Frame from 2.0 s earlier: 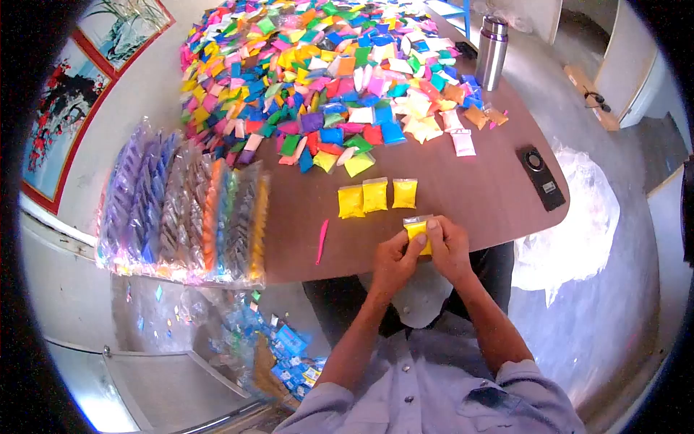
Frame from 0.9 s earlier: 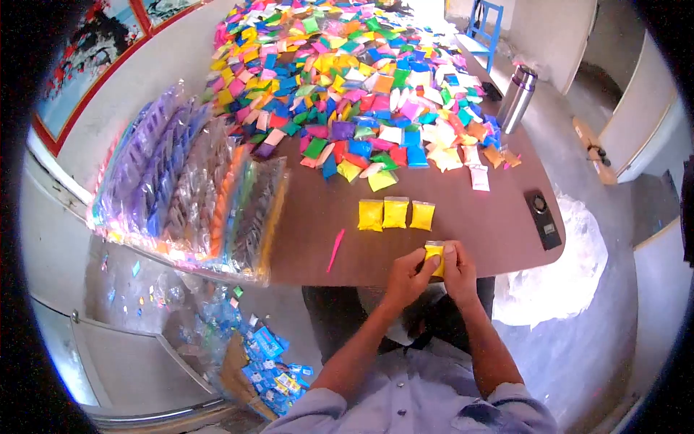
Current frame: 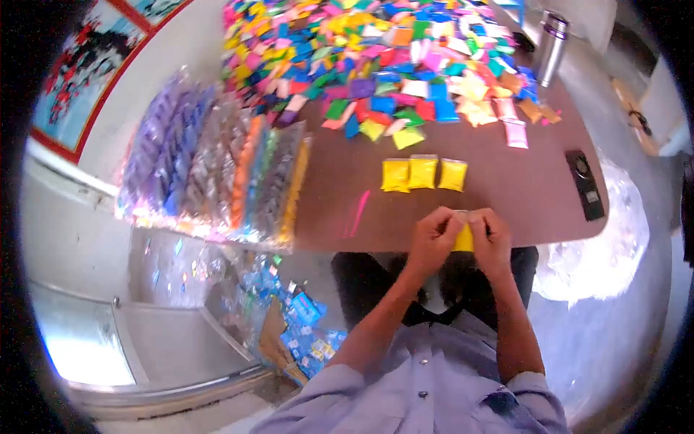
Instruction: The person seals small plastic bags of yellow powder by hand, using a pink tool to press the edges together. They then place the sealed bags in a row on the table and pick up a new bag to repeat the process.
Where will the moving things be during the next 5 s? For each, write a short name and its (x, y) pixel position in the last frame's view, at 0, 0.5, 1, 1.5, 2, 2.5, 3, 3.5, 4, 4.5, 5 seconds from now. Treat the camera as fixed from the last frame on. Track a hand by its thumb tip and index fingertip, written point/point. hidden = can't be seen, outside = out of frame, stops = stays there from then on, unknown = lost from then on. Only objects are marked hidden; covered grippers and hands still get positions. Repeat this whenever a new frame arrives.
small bag of yellow powder: (462, 233) (465, 226) (468, 219) (471, 217) (471, 220) (468, 223) (466, 229) (466, 236) (466, 226) (466, 220) (466, 213)
left hand: (457, 215)/(457, 221) (465, 225)/(463, 226) (470, 226)/(464, 230) (472, 227)/(465, 234) (470, 225)/(466, 230) (467, 221)/(463, 226) (463, 219)/(458, 226) (463, 221)/(462, 225) (462, 221)/(461, 222) (464, 223)/(457, 227) (463, 224)/(462, 217)
right hand: (473, 217)/(471, 220) (477, 212)/(474, 216) (480, 208)/(475, 213) (482, 206)/(477, 207) (480, 211)/(478, 214) (476, 214)/(476, 218) (474, 218)/(474, 220) (476, 219)/(474, 218) (476, 217)/(474, 220) (477, 216)/(473, 215) (475, 215)/(474, 212)

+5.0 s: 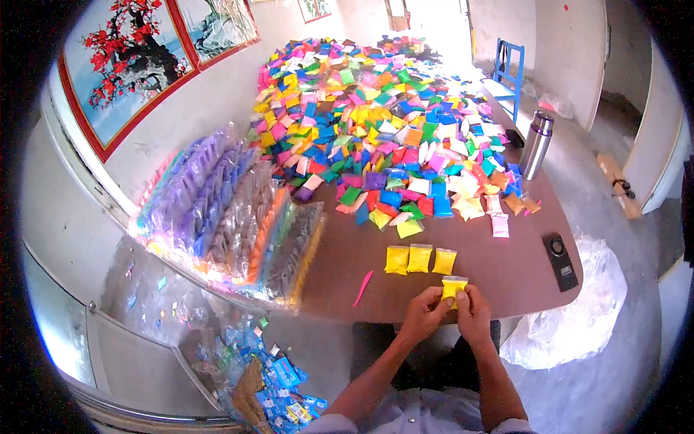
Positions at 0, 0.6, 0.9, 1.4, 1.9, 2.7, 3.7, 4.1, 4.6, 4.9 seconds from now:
small bag of yellow powder: (453, 291) (453, 297) (452, 303) (453, 306) (450, 309) (445, 309) (449, 299) stops
right hand: (461, 292)/(460, 290) (460, 295)/(460, 291) (458, 298)/(457, 295) (459, 299)/(459, 298) (455, 303)/(457, 301) (449, 308)/(452, 305) (451, 304)/(452, 300) (455, 300)/(455, 299) (460, 297)/(458, 295) (460, 294)/(459, 292)

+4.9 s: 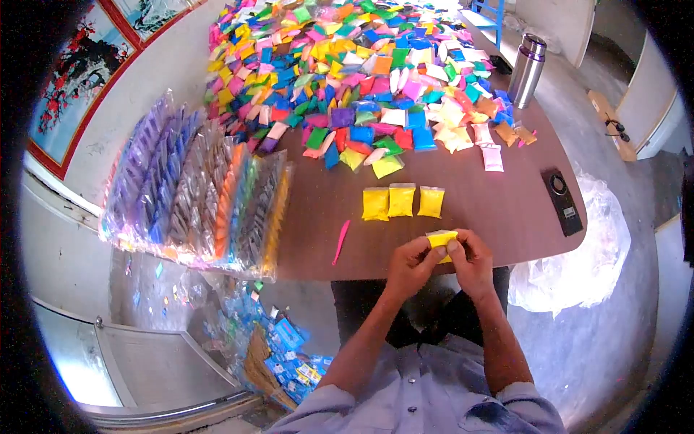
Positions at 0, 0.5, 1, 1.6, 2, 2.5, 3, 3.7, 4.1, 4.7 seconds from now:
left hand: (442, 249)/(443, 240) (447, 253)/(439, 256) (441, 246)/(442, 245) stops

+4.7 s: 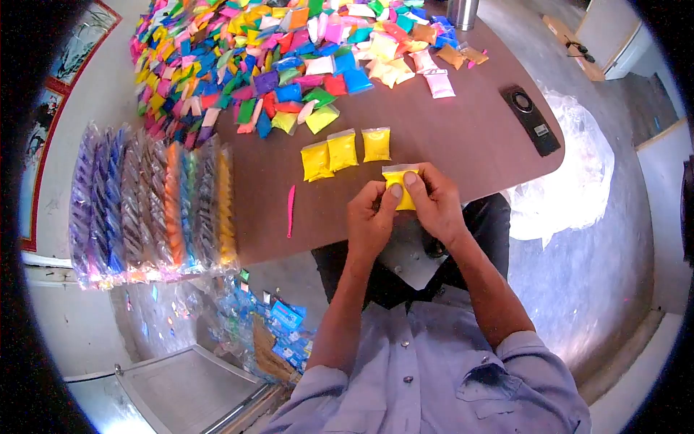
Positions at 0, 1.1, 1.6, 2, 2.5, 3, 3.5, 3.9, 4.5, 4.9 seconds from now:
small bag of yellow powder: (401, 188) (402, 189) (416, 204) (431, 221) (425, 237) (421, 246) (446, 176) (449, 158) (472, 128) (474, 129)
left hand: (397, 188)/(396, 193) (404, 190)/(400, 187) (410, 223)/(403, 197) (424, 234)/(419, 220) (421, 241)/(419, 233) (412, 243)/(411, 237) (433, 161)/(433, 160) (446, 155)/(442, 147) (467, 130)/(460, 131) (466, 134)/(461, 129)
right hand: (408, 177)/(405, 174) (413, 176)/(407, 174) (410, 226)/(419, 205) (437, 223)/(430, 210) (430, 235)/(424, 226) (426, 247)/(422, 237) (446, 168)/(444, 161) (456, 152)/(453, 147) (481, 132)/(482, 125) (485, 131)/(485, 124)

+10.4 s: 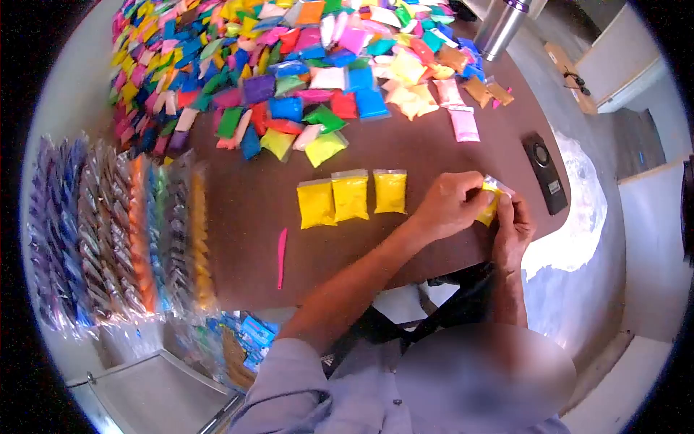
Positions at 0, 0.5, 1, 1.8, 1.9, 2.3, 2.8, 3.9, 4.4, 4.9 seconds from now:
small bag of yellow powder: (491, 201) (495, 197) (480, 196) (465, 217) (466, 217) (464, 215) (459, 237) stops
pink plastic tool: (281, 257) (281, 257) (281, 257) (283, 252) (282, 252) (283, 253) (276, 259) (263, 251) (278, 269) (294, 284)
left hand: (491, 195)/(477, 192) (490, 198)/(476, 199) (482, 214)/(473, 195) (304, 275)/(292, 264) (300, 274)/(292, 263) (300, 274)/(291, 263) (282, 272)/(272, 263) (268, 265)/(266, 259) (286, 293)/(283, 280) (299, 308)/(298, 292)
right hand: (505, 198)/(497, 190) (513, 197)/(506, 189) (495, 196)/(491, 187) (455, 245)/(468, 213) (455, 245)/(468, 211) (453, 246)/(466, 211) (458, 260)/(464, 235) (465, 258)/(473, 242) stops

